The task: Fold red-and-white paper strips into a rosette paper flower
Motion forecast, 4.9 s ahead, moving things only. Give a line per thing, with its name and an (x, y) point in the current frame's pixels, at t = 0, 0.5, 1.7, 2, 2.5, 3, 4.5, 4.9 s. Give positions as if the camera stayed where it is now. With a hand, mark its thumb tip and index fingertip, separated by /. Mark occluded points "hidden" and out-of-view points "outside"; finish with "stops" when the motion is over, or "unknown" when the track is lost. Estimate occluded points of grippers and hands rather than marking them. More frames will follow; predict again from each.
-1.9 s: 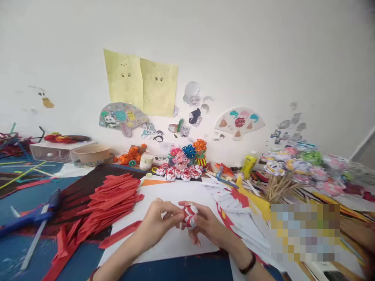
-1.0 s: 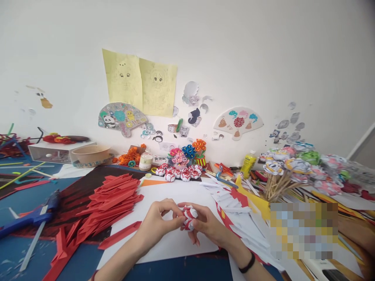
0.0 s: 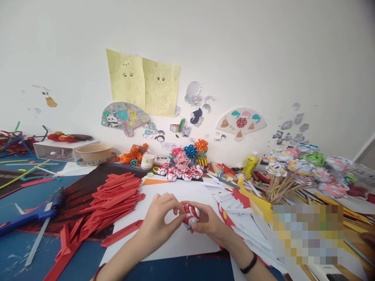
left hand: (184, 212)/(184, 217) (184, 213)/(185, 215) (185, 216)/(185, 220) (183, 217)/(184, 224) (182, 215)/(184, 223) (188, 212)/(186, 223) stops
right hand: (192, 227)/(183, 204) (190, 227)/(184, 201) (189, 229)/(183, 207) (189, 232)/(182, 208) (188, 228)/(182, 209) (192, 230)/(182, 209) (191, 232)/(181, 212) (190, 233)/(180, 213)

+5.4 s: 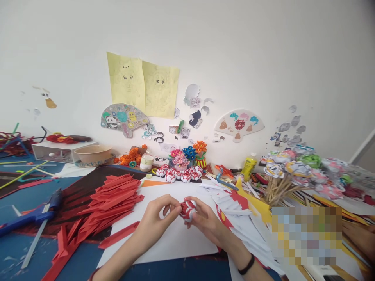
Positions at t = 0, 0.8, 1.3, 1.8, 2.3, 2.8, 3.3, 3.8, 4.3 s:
left hand: (181, 206)/(181, 214) (185, 218)/(185, 222) (183, 210)/(183, 213) (185, 215)/(186, 217) (184, 215)/(185, 218) (182, 213)/(182, 218) (180, 211)/(180, 215) (180, 211)/(181, 214) (184, 210)/(181, 214)
right hand: (194, 212)/(186, 200) (193, 205)/(184, 216) (196, 210)/(187, 198) (192, 214)/(188, 199) (189, 218)/(189, 198) (188, 216)/(189, 197) (187, 216)/(188, 206) (188, 215)/(195, 210) (189, 217)/(194, 209)

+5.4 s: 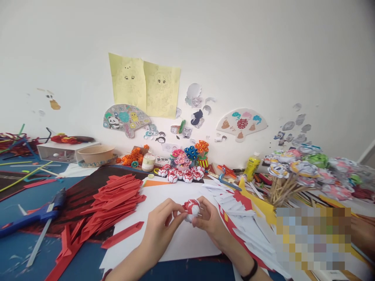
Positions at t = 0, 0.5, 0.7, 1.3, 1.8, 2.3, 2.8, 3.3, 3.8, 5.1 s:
left hand: (185, 213)/(184, 215) (186, 215)/(186, 218) (185, 215)/(186, 217) (188, 219)/(190, 222) (188, 214)/(185, 221) (183, 211)/(183, 220) (183, 209)/(183, 213) (185, 214)/(186, 217) (187, 216)/(187, 219) (181, 216)/(183, 226)
right hand: (192, 222)/(196, 209) (191, 222)/(196, 210) (191, 221)/(196, 210) (192, 223)/(197, 209) (192, 220)/(193, 203) (191, 220)/(191, 200) (193, 218)/(194, 197) (191, 219)/(190, 201) (192, 222)/(191, 202) (184, 223)/(188, 209)

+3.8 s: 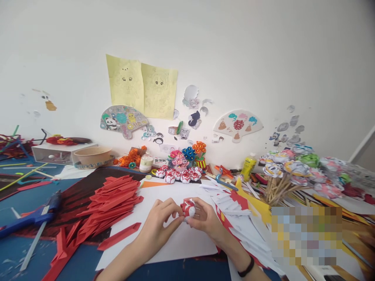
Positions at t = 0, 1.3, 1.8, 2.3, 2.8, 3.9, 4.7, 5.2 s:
left hand: (183, 216)/(183, 219) (178, 216)/(179, 226) (174, 211)/(174, 221) (175, 211)/(174, 224) (180, 208)/(180, 215) (182, 211)/(180, 215) (183, 212)/(182, 221) (180, 213)/(181, 222)
right hand: (188, 221)/(187, 202) (181, 222)/(185, 209) (184, 220)/(190, 211) (183, 221)/(192, 211) (189, 216)/(187, 205) (190, 219)/(188, 208) stops

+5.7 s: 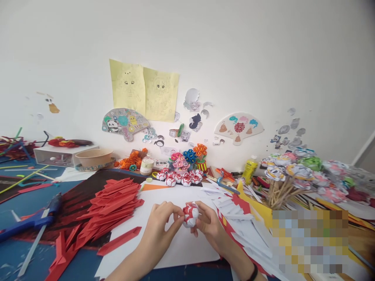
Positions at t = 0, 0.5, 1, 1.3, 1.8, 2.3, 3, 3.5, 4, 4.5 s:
right hand: (196, 220)/(189, 208) (195, 224)/(188, 209) (192, 225)/(186, 209) (194, 223)/(188, 208) (196, 223)/(189, 209) (196, 225)/(188, 209) (196, 225)/(188, 210) (196, 226)/(186, 211) (190, 227)/(185, 205) (193, 223)/(186, 202)

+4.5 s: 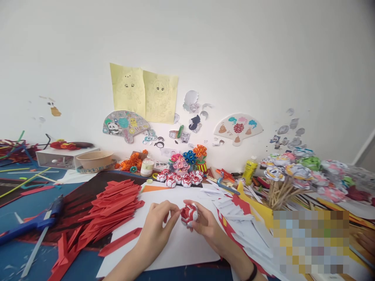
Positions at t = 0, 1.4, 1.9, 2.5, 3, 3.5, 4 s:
left hand: (179, 212)/(179, 219) (182, 220)/(183, 225) (179, 216)/(180, 223) (182, 226)/(186, 221) (184, 216)/(183, 222) (186, 220)/(184, 225) (189, 224)/(188, 234)
right hand: (193, 223)/(186, 202) (196, 211)/(188, 203) (193, 215)/(192, 211) (197, 213)/(193, 212) (200, 217)/(193, 215) (198, 221)/(193, 215) (200, 219)/(191, 213)

